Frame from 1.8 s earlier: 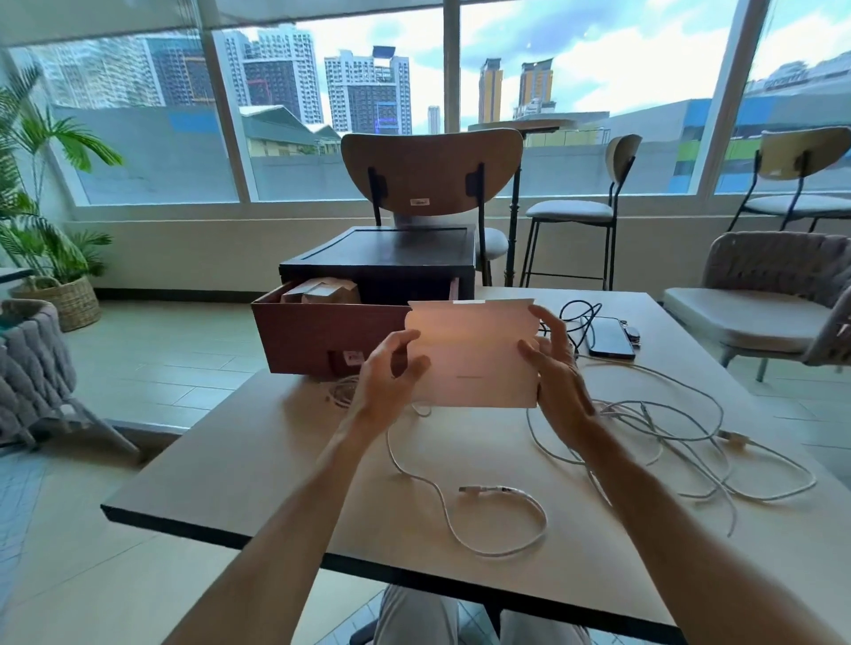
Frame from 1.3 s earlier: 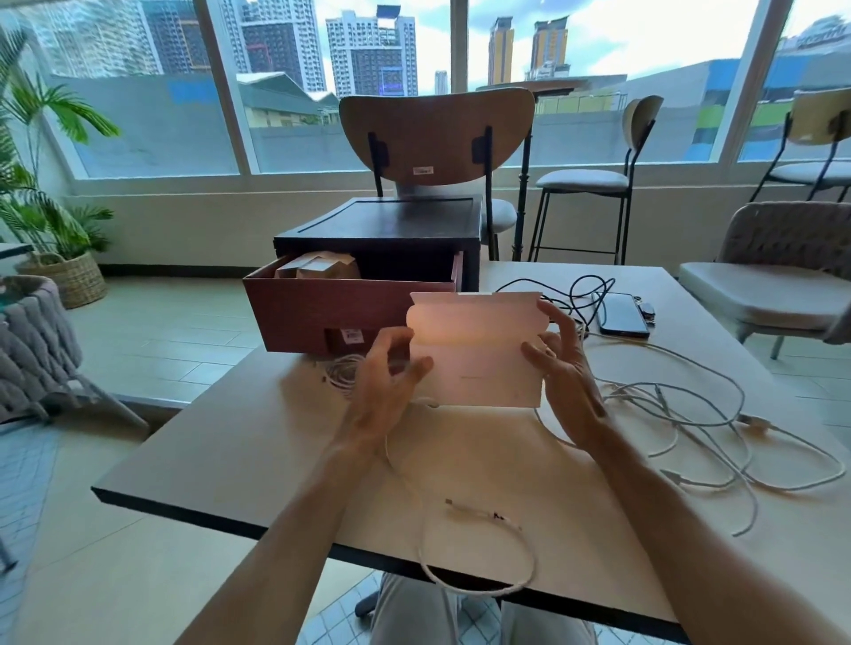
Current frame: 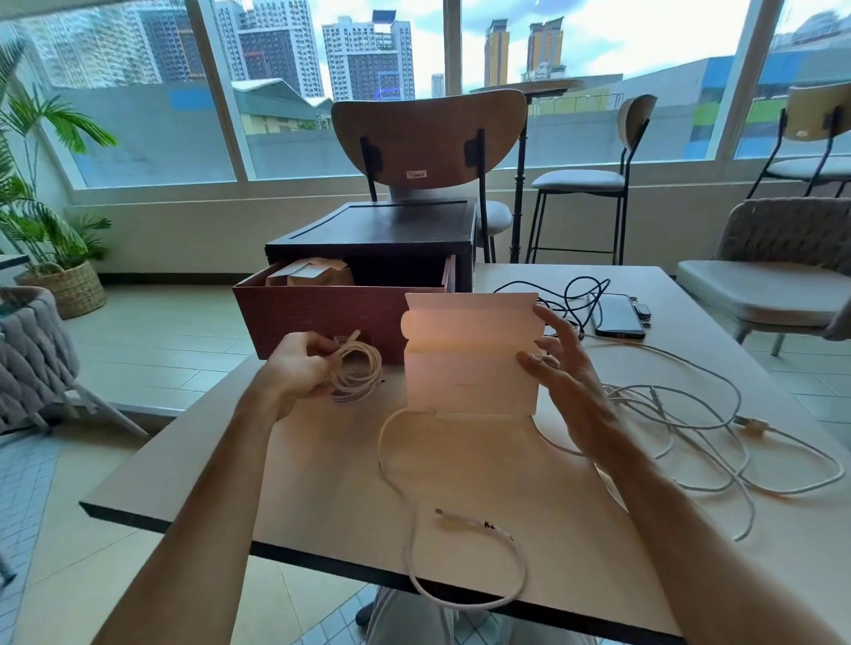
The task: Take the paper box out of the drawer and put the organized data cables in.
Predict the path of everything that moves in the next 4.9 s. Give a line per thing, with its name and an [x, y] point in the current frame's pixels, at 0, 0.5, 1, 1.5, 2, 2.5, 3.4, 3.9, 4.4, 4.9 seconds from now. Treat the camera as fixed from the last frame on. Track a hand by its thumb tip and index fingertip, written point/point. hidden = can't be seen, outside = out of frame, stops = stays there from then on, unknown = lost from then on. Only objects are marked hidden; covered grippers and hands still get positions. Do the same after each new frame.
coiled white cable: [355, 364] [428, 322] [444, 341] hidden hidden hidden hidden hidden hidden hidden
coiled white cable: [351, 392] [351, 392] [351, 392] [351, 392] [351, 392] [356, 388] [481, 315] [502, 335] hidden hidden
left hand: [343, 356]/[341, 350] [413, 323]/[413, 315] [451, 341]/[449, 332] [430, 342]/[445, 350] [363, 354]/[371, 358] [339, 380]/[348, 374] [469, 302]/[470, 302] [496, 338]/[497, 332] [476, 347]/[483, 350] [450, 328]/[474, 334]
right hand: [519, 353]/[532, 303] [520, 354]/[534, 304] [523, 355]/[535, 305] [521, 353]/[534, 306] [521, 353]/[534, 305] [521, 353]/[534, 304] [536, 360]/[530, 308] stops

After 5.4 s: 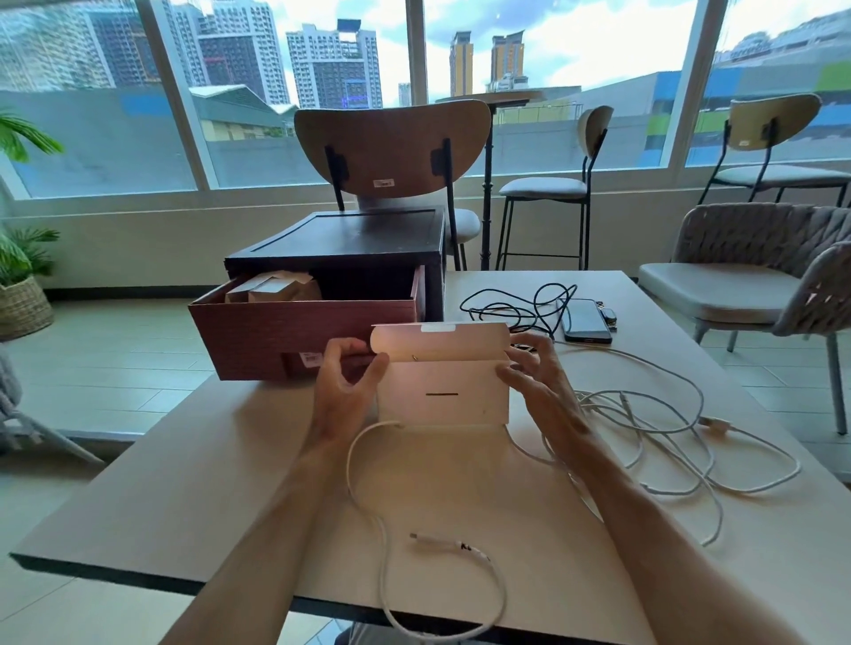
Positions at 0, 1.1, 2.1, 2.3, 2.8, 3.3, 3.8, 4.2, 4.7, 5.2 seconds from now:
small white paper box: [441, 375] [473, 314] [462, 253] [461, 253] [472, 220] [486, 223] [484, 226] [484, 224] [483, 225] [448, 245]
left hand: [384, 357]/[371, 349] [409, 284]/[401, 273] [376, 218]/[400, 212] [394, 210]/[410, 213] [445, 209]/[417, 201] [474, 221]/[453, 200] [470, 225]/[472, 198] [471, 218]/[472, 195] [453, 213]/[459, 190] [421, 238]/[432, 207]
right hand: [496, 366]/[506, 343] [544, 293]/[539, 277] [536, 217]/[517, 207] [540, 214]/[508, 209] [496, 220]/[555, 191] [496, 220]/[537, 193] [500, 224]/[520, 197] [496, 222]/[518, 196] [502, 216]/[518, 189] [490, 217]/[496, 221]

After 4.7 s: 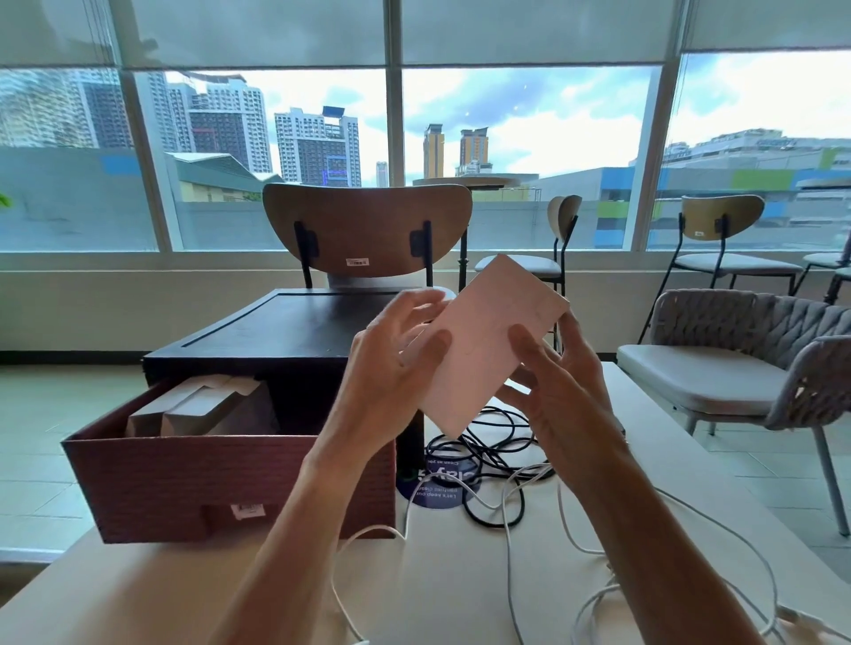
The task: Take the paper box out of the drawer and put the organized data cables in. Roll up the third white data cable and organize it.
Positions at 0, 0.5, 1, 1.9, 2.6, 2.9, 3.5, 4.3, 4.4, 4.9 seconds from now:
small white paper box: [484, 342] [439, 367] [326, 385] [361, 410] [362, 429] hidden hidden hidden hidden hidden
dark red drawer: [231, 485] [231, 485] [231, 485] [231, 485] [231, 485] [231, 485] [231, 485] [257, 450] [263, 444] [270, 440]
left hand: [446, 328]/[455, 299] [404, 361]/[418, 318] [306, 360]/[309, 378] [320, 427]/[331, 414] [344, 397]/[355, 400] [363, 528]/[350, 541] [355, 499]/[341, 495] [348, 430]/[340, 377] [348, 429]/[342, 373] [363, 477]/[366, 455]
right hand: [509, 333]/[525, 296] [494, 334]/[498, 334] [401, 348]/[403, 337] [393, 350]/[404, 343] [384, 413]/[389, 382] [409, 464]/[399, 445] [446, 519]/[438, 493] [410, 370]/[413, 344] [408, 372]/[412, 346] [413, 444]/[422, 401]

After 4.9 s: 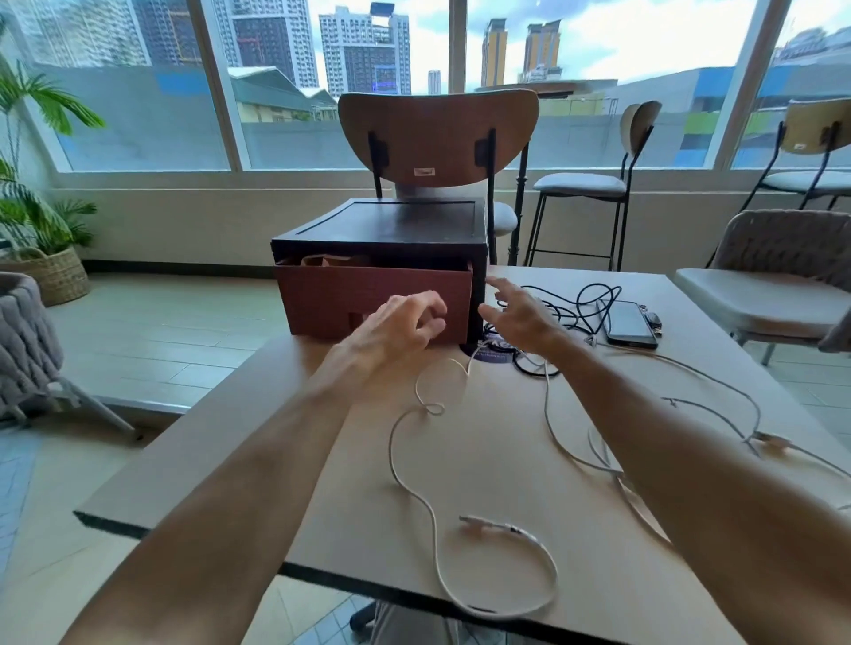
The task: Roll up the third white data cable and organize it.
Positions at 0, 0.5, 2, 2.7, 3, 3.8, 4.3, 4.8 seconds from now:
long white data cable: [415, 495] [420, 496] [542, 230] [563, 246] [593, 273] [550, 214] [592, 240] [570, 259]
left hand: [443, 323]/[445, 311] [425, 419]/[417, 423] [492, 238]/[503, 251] [540, 257]/[542, 256] [579, 271]/[568, 280] [518, 190]/[513, 210] [558, 268]/[552, 280] [552, 214]/[554, 231]
right hand: [479, 307]/[487, 279] [503, 375]/[496, 378] [580, 234]/[570, 254] [614, 207]/[600, 203] [618, 227]/[606, 221] [568, 211]/[547, 226] [605, 204]/[575, 193] [574, 245]/[545, 250]

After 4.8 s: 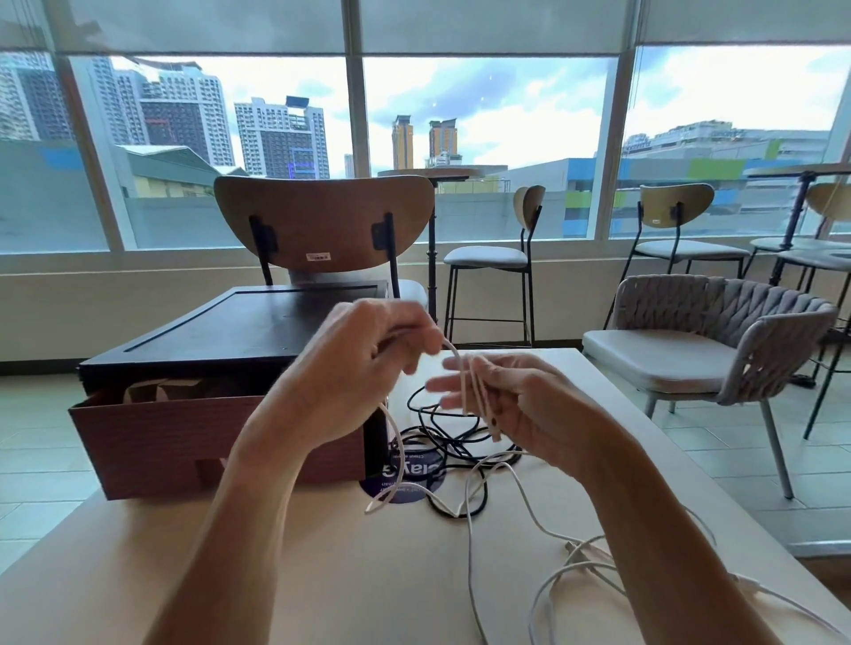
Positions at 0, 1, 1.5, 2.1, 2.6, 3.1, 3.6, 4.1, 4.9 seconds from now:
long white data cable: [471, 383] [499, 343] [479, 353] [451, 369] [476, 325] [550, 339] [574, 349] [417, 347] [424, 355]
left hand: [439, 334]/[443, 358] [439, 369]/[455, 355] [455, 379]/[443, 406] [396, 294]/[390, 326] [428, 350]/[446, 371] [403, 384]/[407, 403] [377, 373]/[381, 385] [366, 285]/[371, 267] [388, 289]/[394, 281]
right hand: [475, 360]/[442, 366] [508, 309]/[466, 293] [480, 329]/[456, 326] [465, 349]/[424, 374] [504, 305]/[481, 298] [567, 309]/[544, 290] [599, 324]/[590, 301] [460, 366]/[454, 392] [432, 368]/[418, 394]

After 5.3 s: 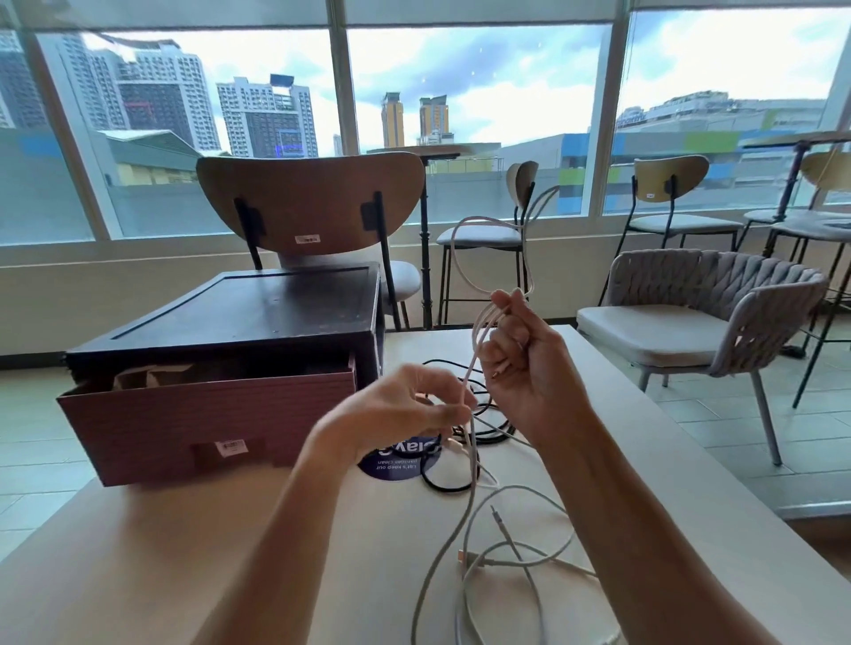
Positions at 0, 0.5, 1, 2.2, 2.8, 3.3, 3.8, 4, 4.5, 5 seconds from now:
long white data cable: [489, 319] [511, 327] [507, 342] [479, 350] [529, 339] [463, 359] [480, 340] [497, 339] [488, 332] [464, 366]
left hand: [471, 419]/[468, 419] [398, 344]/[387, 362] [415, 361]/[417, 373] [450, 404]/[455, 400] [468, 375]/[477, 377] [406, 319]/[407, 331] [415, 363]/[430, 368] [458, 397]/[475, 396] [453, 414]/[470, 400] [368, 293]/[382, 317]
right hand: [510, 293]/[491, 298] [533, 299]/[517, 304] [515, 315]/[498, 324] [485, 307]/[467, 310] [544, 303]/[524, 300] [466, 340]/[440, 365] [491, 308]/[462, 304] [508, 299]/[478, 288] [484, 318]/[465, 325] [464, 345]/[432, 364]

